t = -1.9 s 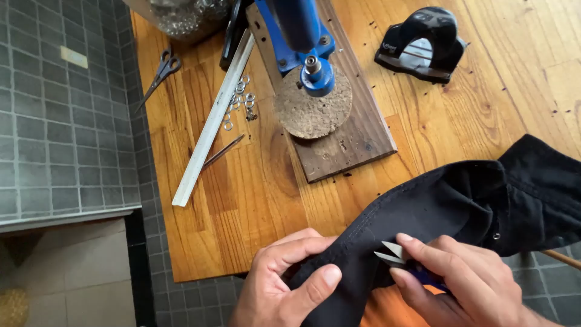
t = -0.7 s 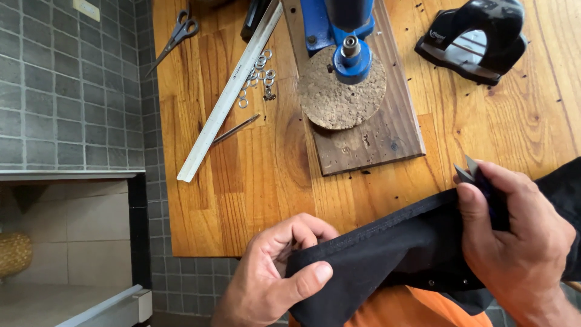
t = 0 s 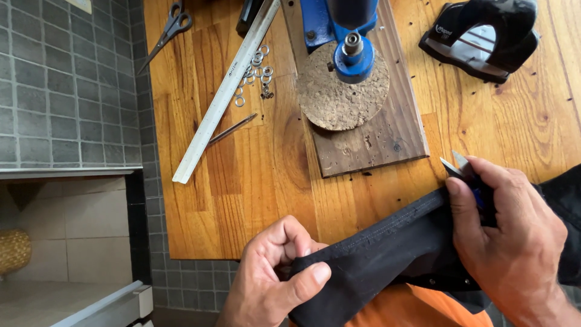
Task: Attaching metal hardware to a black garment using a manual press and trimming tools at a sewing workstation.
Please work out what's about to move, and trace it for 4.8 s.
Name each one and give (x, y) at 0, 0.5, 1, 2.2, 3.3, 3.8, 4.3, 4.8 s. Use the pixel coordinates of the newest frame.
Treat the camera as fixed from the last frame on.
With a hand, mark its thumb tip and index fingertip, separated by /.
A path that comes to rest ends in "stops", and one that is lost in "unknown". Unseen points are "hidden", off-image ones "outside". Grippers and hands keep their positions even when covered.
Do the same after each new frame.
black garment: (428, 236) (434, 233) (439, 240) (441, 249) (491, 253) (495, 250) stops
blue-handled thread snips: (475, 186) (476, 187) (480, 189) (479, 196) (423, 317) (423, 317) (422, 315) (420, 307)
left hand: (326, 268)/(300, 266) (322, 260)/(296, 254) (359, 246)/(366, 235) (368, 262)/(368, 268) (376, 275)/(361, 298) (379, 274)/(364, 297) (379, 270)/(365, 295) (377, 268)/(369, 290)
right hand: (454, 181)/(476, 162) (456, 182)/(477, 163) (458, 183)/(479, 164) (463, 190)/(482, 167) (402, 302)/(418, 284) (405, 302)/(421, 285) (404, 299)/(421, 280) (403, 296)/(419, 278)

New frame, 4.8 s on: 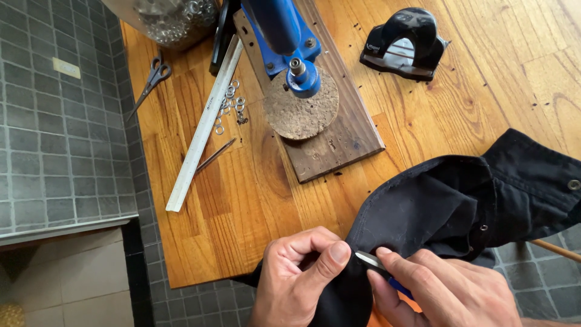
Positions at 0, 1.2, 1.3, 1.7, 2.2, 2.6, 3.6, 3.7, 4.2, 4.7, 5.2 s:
black garment: (434, 211) (431, 211) (430, 211) (428, 211) (430, 210) (433, 208) (432, 209) (432, 209) (386, 242) (415, 237) (414, 231)
blue-handled thread snips: (390, 277) (391, 271) (390, 271) (391, 271) (394, 267) (395, 266) (396, 262) (396, 261) (400, 202) (419, 174) (426, 173)
left hand: (344, 246)/(344, 270) (346, 242)/(342, 269) (347, 242)/(339, 272) (345, 240)/(342, 268) (346, 241)/(345, 263) (350, 241)/(347, 263) (354, 239)/(354, 260) (353, 239)/(354, 259) (341, 241)/(371, 251) (342, 276)/(347, 264) (334, 273)/(327, 269)
right hand: (376, 271)/(385, 251) (376, 266)/(386, 247) (376, 265)/(385, 248) (376, 264)/(384, 243) (374, 261)/(384, 240) (374, 260)/(384, 239) (375, 255)/(387, 236) (377, 254)/(387, 236) (389, 206)/(378, 188) (415, 178)/(416, 160) (425, 180)/(428, 162)

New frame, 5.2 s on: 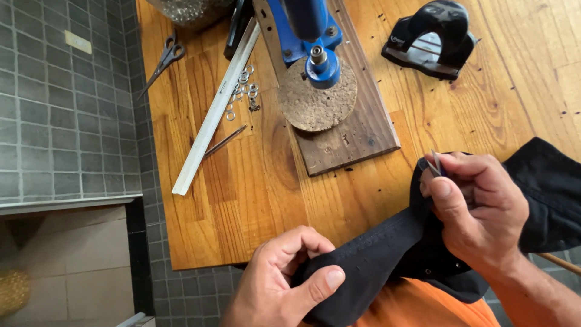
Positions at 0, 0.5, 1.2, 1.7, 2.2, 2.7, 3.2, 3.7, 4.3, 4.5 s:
black garment: (425, 234) (432, 214) (455, 223) (456, 221) (454, 224) (449, 225) (442, 228) (441, 224) stops
blue-handled thread snips: (441, 175) (419, 271) (396, 288) (396, 288) (397, 286) (396, 287) (399, 282) (402, 280) (400, 278) (407, 279)
left hand: (341, 270)/(332, 265) (342, 255)/(341, 273) (349, 258)/(357, 271) (351, 261)/(356, 271) (352, 260)/(360, 270) (349, 254)/(346, 282) (351, 255)/(349, 280) (350, 250)/(354, 271) (353, 251)/(360, 269) (353, 251)/(359, 269)
right hand: (440, 183)/(444, 165) (412, 271)/(427, 244) (376, 281)/(391, 260) (379, 274)/(390, 261) (379, 276)/(389, 261) (377, 277)/(397, 264) (380, 269)/(396, 259) (385, 263)/(398, 250) (379, 263)/(393, 257) (386, 264)/(400, 249)

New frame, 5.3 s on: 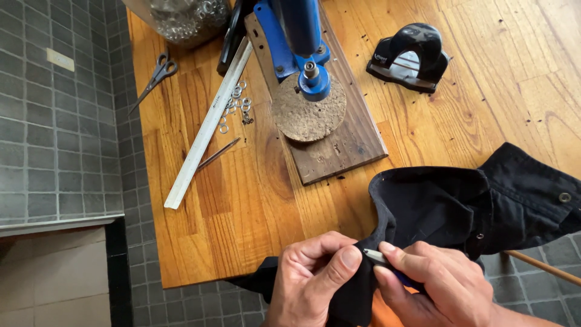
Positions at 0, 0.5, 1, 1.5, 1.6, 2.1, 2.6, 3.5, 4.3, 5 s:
black garment: (434, 216) (424, 196) (415, 250) (433, 244) (436, 243) (436, 235) (420, 230) (444, 225) stops
blue-handled thread snips: (398, 272) (438, 241) (403, 198) (428, 189) (434, 185) (432, 167) (457, 196) (396, 287) (393, 285) (403, 283)
left hand: (357, 252)/(364, 262) (356, 251)/(363, 263) (347, 259)/(375, 246) (342, 289)/(327, 288) (342, 276)/(335, 278) (334, 249)/(350, 254) (341, 248)/(348, 263) (348, 262)/(357, 273) (349, 260)/(352, 274) (352, 245)/(337, 275)
right hand: (377, 263)/(391, 249) (425, 244)/(432, 215) (400, 202)/(391, 188) (430, 196)/(422, 182) (435, 189)/(427, 174) (432, 168)/(424, 162) (441, 194)/(455, 172) (376, 276)/(387, 260) (375, 274)/(386, 260) (384, 276)/(400, 256)

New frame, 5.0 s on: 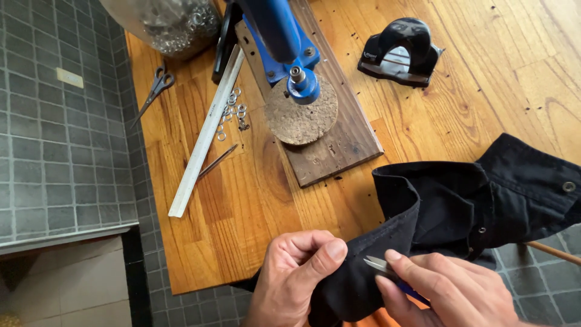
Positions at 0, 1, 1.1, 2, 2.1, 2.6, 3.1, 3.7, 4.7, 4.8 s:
black garment: (436, 221) (433, 222) (433, 222) (431, 220) (430, 219) (432, 217) (434, 217) (431, 214) (426, 190) (380, 244)
blue-handled thread snips: (398, 279) (388, 274) (388, 273) (400, 271) (401, 272) (395, 270) (392, 268) (393, 263) (418, 233) (414, 225)
left hand: (344, 244)/(331, 273) (346, 246)/(349, 266) (345, 245)/(348, 265) (346, 245)/(345, 268) (346, 245)/(344, 269) (348, 246)/(349, 267) (348, 240)/(353, 260) (350, 240)/(356, 257) (337, 248)/(344, 266) (338, 248)/(344, 265)
right hand: (380, 272)/(394, 252) (374, 268)/(383, 251) (370, 266)/(382, 250) (382, 270)/(392, 247) (385, 279)/(390, 246) (374, 275)/(387, 247) (371, 262)/(385, 240) (375, 263)/(382, 250) (408, 246)/(397, 208) (404, 239)/(396, 201)

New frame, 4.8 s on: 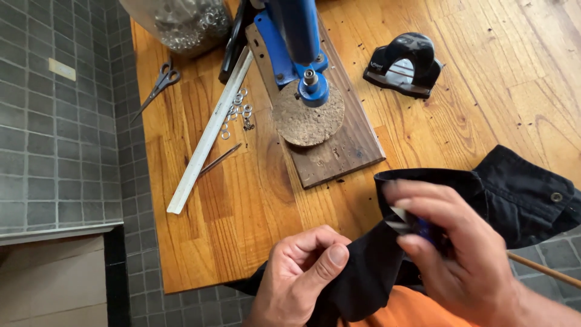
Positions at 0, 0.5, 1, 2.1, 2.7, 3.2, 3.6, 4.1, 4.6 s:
black garment: (386, 245) (407, 243) (433, 227) (429, 219) (431, 218) (432, 217) (432, 217) (432, 216) (429, 199)
blue-handled thread snips: (419, 228) (426, 189) (394, 277) (393, 270) (396, 268) (395, 266) (397, 265) (395, 264) (430, 244)
left hand: (345, 248)/(349, 265) (341, 266)/(348, 272) (344, 261)/(347, 277) (352, 251)/(353, 270) (351, 248)/(356, 261) (352, 247)/(357, 253) (354, 245)/(357, 254) (355, 245)/(359, 258) (350, 243)/(355, 253)
right hand: (410, 241)/(402, 205) (412, 197)/(411, 169) (376, 279)/(392, 252) (374, 272)/(386, 250) (374, 272)/(381, 244) (370, 267)/(383, 246) (375, 268)/(388, 241) (371, 265)/(388, 244) (413, 251)/(428, 219)

